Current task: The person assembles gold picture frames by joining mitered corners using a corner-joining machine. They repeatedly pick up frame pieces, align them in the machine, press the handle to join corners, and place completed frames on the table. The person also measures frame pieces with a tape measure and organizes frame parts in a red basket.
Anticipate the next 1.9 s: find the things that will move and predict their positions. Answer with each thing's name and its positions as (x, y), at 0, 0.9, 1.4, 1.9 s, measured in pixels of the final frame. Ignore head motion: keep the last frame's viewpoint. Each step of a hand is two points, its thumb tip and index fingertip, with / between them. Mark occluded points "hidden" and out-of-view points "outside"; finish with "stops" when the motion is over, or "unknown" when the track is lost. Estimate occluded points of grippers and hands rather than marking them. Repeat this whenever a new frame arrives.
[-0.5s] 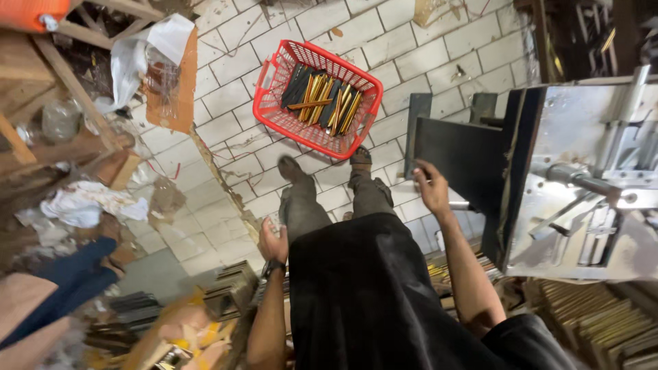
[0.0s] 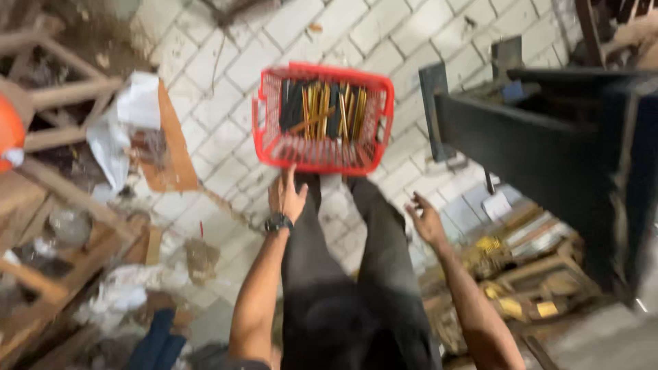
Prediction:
bunch of gold and black frame pieces: (323, 110) (312, 131) (327, 140) (325, 144)
left hand: (306, 186)/(292, 162) (283, 122)/(264, 118) (319, 136)/(302, 131) (324, 151)/(313, 132)
right hand: (403, 202)/(414, 188) (332, 124)/(366, 114) (320, 137)/(348, 124) (317, 147)/(335, 133)

